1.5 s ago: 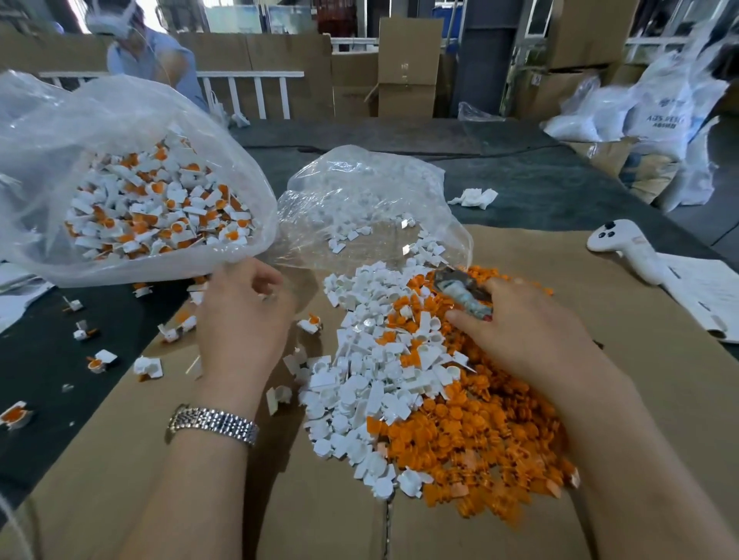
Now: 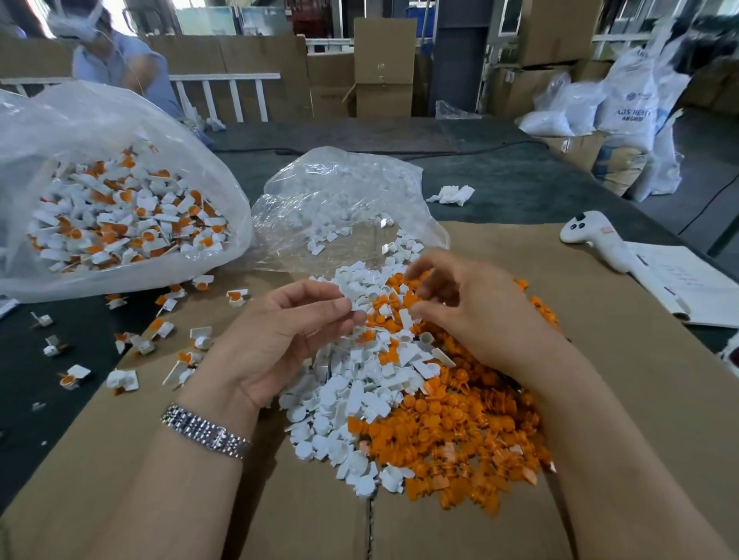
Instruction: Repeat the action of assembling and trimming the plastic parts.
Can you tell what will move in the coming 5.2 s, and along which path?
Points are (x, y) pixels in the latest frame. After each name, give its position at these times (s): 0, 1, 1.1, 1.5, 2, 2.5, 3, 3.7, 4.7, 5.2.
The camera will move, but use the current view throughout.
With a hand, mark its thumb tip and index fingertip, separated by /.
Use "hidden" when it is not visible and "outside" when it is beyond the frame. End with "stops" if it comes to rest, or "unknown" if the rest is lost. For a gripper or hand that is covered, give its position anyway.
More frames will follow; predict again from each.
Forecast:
cutting pliers with wrapped handle: hidden (534, 329) (534, 329) (534, 329) (534, 329) (461, 315) (446, 283) (405, 303) (459, 305) (470, 326)
white plastic part: (346, 309) (367, 289) (369, 286) (359, 281) (367, 285) (350, 287) (343, 273) (339, 272) (348, 281) hidden
orange plastic cap: hidden (377, 285) (378, 281) (373, 280) (379, 286) (361, 287) (354, 274) (353, 271) (356, 279) hidden
left hand: (346, 312)/(344, 297) (371, 301)/(367, 285) (375, 295)/(365, 283) (365, 295)/(363, 273) (370, 286)/(367, 284) (358, 296)/(349, 287) (351, 277)/(346, 271) (346, 278)/(343, 276) (343, 276)/(345, 277) (245, 287)/(231, 278)
right hand: (409, 306)/(404, 286) (381, 286)/(381, 281) (379, 282)/(377, 275) (372, 294)/(367, 269) (381, 297)/(376, 269) (436, 328)/(472, 298) (424, 295)/(436, 317) (372, 308)/(403, 339) (431, 310)/(469, 305) (449, 313)/(455, 305)

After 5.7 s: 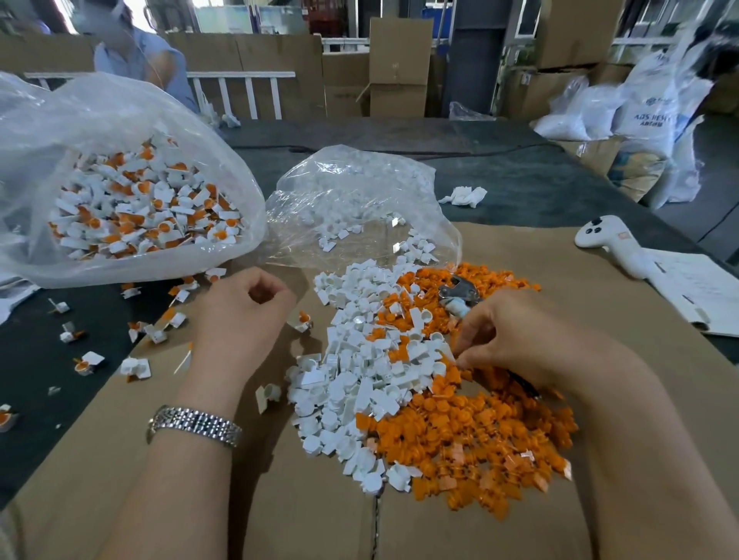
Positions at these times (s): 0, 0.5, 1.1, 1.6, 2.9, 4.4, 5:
white plastic part: hidden hidden (349, 353) (358, 335) (388, 299) (377, 281) (375, 287)
left hand: (285, 291)/(291, 295) (334, 355)/(322, 350) (354, 346)/(352, 347) (356, 333)/(354, 334) (379, 295)/(395, 284) (383, 286)/(382, 280) (385, 296)/(380, 288)
right hand: (452, 362)/(457, 358) (439, 307)/(456, 306) (436, 305)/(446, 302) (429, 288)/(436, 282) (398, 286)/(399, 284) (390, 294)/(387, 274) (389, 298)/(386, 279)

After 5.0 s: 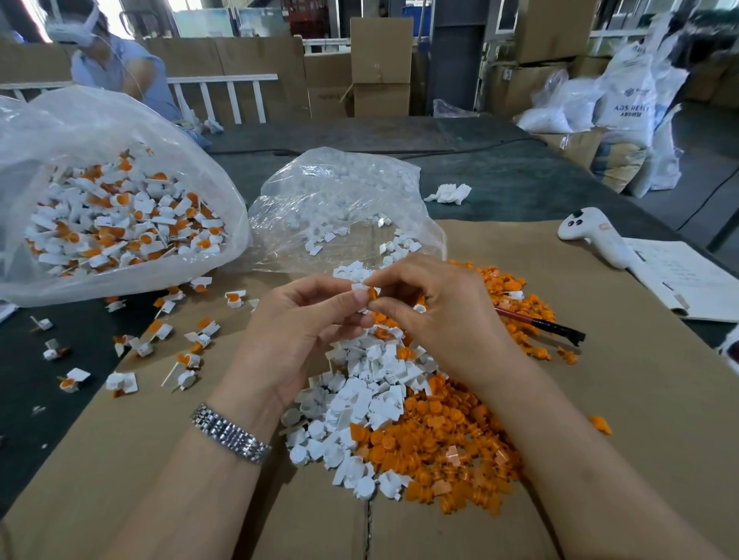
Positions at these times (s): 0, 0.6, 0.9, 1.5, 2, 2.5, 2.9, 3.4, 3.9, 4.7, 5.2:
cutting pliers with wrapped handle: (522, 319) (455, 308) (464, 270) (388, 296) (352, 287) (386, 251) (454, 286) (452, 292) (510, 317) stops
white plastic part: (359, 290) (351, 284) (342, 273) (327, 263) (323, 273) (282, 265) hidden hidden hidden hidden hidden
orange plastic cap: (372, 293) (363, 287) (352, 276) (338, 265) (335, 271) (290, 267) hidden hidden hidden hidden hidden
white plastic part: hidden hidden hidden hidden hidden hidden hidden hidden (309, 299) (336, 287) (356, 293)
left hand: (368, 299)/(364, 290) (363, 291)/(356, 284) (349, 279)/(346, 275) (335, 269)/(332, 265) (332, 278)/(329, 277) (278, 264)/(282, 264) (307, 309)/(314, 300) (331, 325)/(332, 320) (310, 304)/(309, 290) (331, 289)/(332, 279) (349, 296)/(364, 280)
right hand: (373, 300)/(370, 281) (448, 320)/(475, 314) (448, 285)/(458, 288) (366, 301)/(395, 319) (332, 294)/(364, 318) (364, 253)/(395, 287) (434, 292)/(470, 286) (428, 298)/(461, 296) (418, 315)/(416, 313) (414, 307)/(413, 297) (390, 265)/(388, 262)

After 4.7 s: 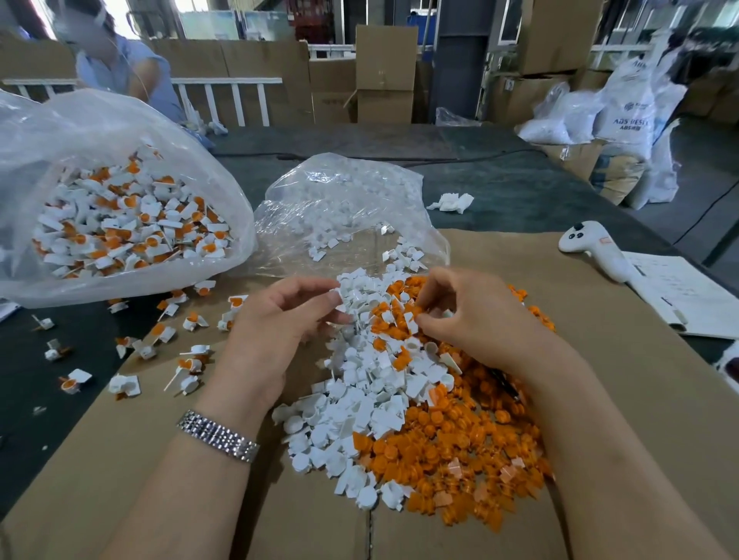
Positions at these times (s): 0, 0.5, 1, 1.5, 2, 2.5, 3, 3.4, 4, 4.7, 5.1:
cutting pliers with wrapped handle: (514, 331) (514, 331) (514, 331) (514, 331) (514, 331) (451, 316) (464, 275) (410, 307) (394, 311) (451, 301) (450, 310)
white plastic part: (341, 296) (361, 302) (360, 300) (365, 291) (358, 295) (349, 284) (345, 283) (339, 277) (340, 283) hidden hidden
orange plastic cap: hidden (389, 273) (368, 290) (374, 288) (367, 292) (360, 287) (355, 282) (351, 273) (351, 284) hidden hidden
left hand: (336, 297)/(337, 287) (355, 305)/(370, 290) (356, 303)/(370, 286) (368, 293)/(362, 290) (362, 297)/(355, 299) (358, 292)/(354, 289) (353, 288)/(350, 284) (347, 280)/(348, 279) (350, 292)/(345, 292) (253, 286)/(255, 276) (318, 308)/(327, 298)
right hand: (417, 317)/(416, 307) (396, 276)/(394, 273) (376, 292)/(380, 297) (374, 292)/(385, 299) (366, 296)/(371, 305) (437, 329)/(467, 325) (444, 281)/(452, 296) (382, 313)/(421, 336) (367, 314)/(396, 334) (425, 303)/(460, 297) (424, 318)/(464, 307)

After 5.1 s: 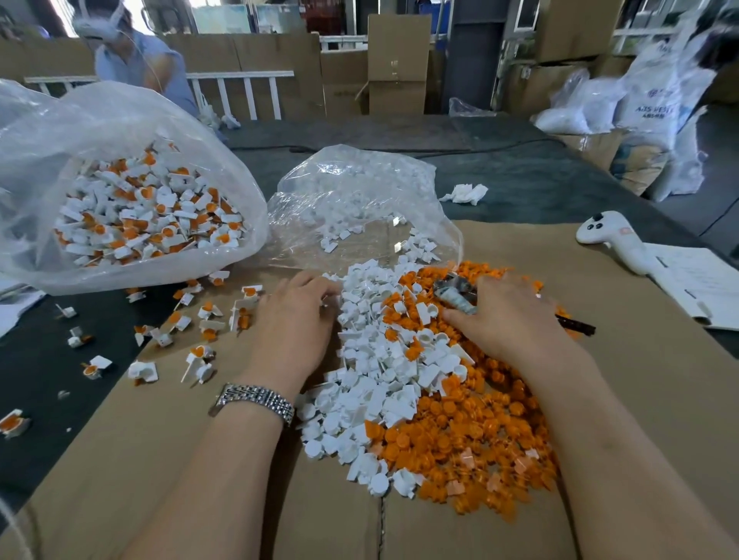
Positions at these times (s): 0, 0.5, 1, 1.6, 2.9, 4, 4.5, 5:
cutting pliers with wrapped handle: (464, 300) (554, 333) (554, 333) (554, 333) (554, 333) (467, 309) (438, 286) (406, 294)
white plastic part: hidden (317, 291) (338, 280) (372, 286) (374, 286) (355, 277) (352, 268) (354, 270)
orange plastic cap: hidden hidden hidden (381, 278) (384, 286) (364, 278) (363, 266) (366, 270)
left hand: (330, 298)/(340, 288) (312, 295)/(306, 288) (336, 290)/(336, 279) (368, 290)/(373, 284) (383, 297)/(379, 273) (362, 285)/(353, 278) (360, 274)/(357, 268) (362, 277)/(357, 275)
right hand: (437, 309)/(478, 298) (438, 299)/(446, 293) (441, 298)/(439, 303) (389, 277)/(390, 276) (385, 295)/(381, 269) (454, 317)/(485, 318) (409, 294)/(443, 321) (375, 302)/(412, 328)

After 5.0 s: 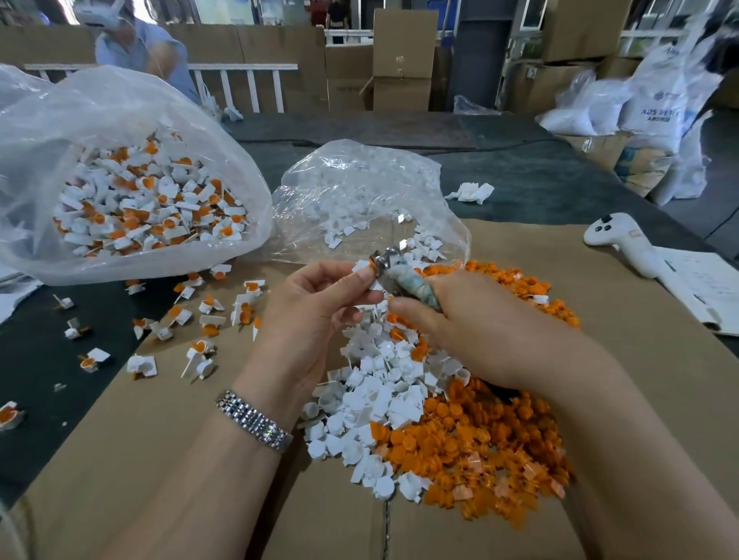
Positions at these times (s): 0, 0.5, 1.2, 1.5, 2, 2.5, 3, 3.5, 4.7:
cutting pliers with wrapped handle: (423, 292) (426, 294) (478, 297) (474, 304) (570, 330) stops
white plastic part: (363, 267) (364, 269) (223, 374) stops
orange plastic cap: (374, 267) (371, 268) (234, 366) stops
white plastic part: hidden hidden hidden hidden (340, 280) (361, 279) (383, 289) (379, 286) (376, 289)
orange plastic cap: hidden hidden hidden hidden hidden hidden (402, 274) (389, 279) (387, 289)
left hand: (370, 274)/(364, 271) (357, 270)/(358, 272) (317, 293)/(327, 277) (322, 292)/(324, 282) (339, 282)/(336, 272) (358, 284)/(364, 270) (378, 296)/(389, 280) (376, 289)/(382, 273) (383, 293)/(376, 289)
right hand: (384, 300)/(420, 328) (385, 291)/(431, 324) (446, 307)/(489, 301) (439, 320)/(484, 300) (397, 318)/(403, 313) (436, 291)/(431, 283) (407, 272)/(403, 269) (391, 277)/(385, 269) (390, 292)/(397, 265)

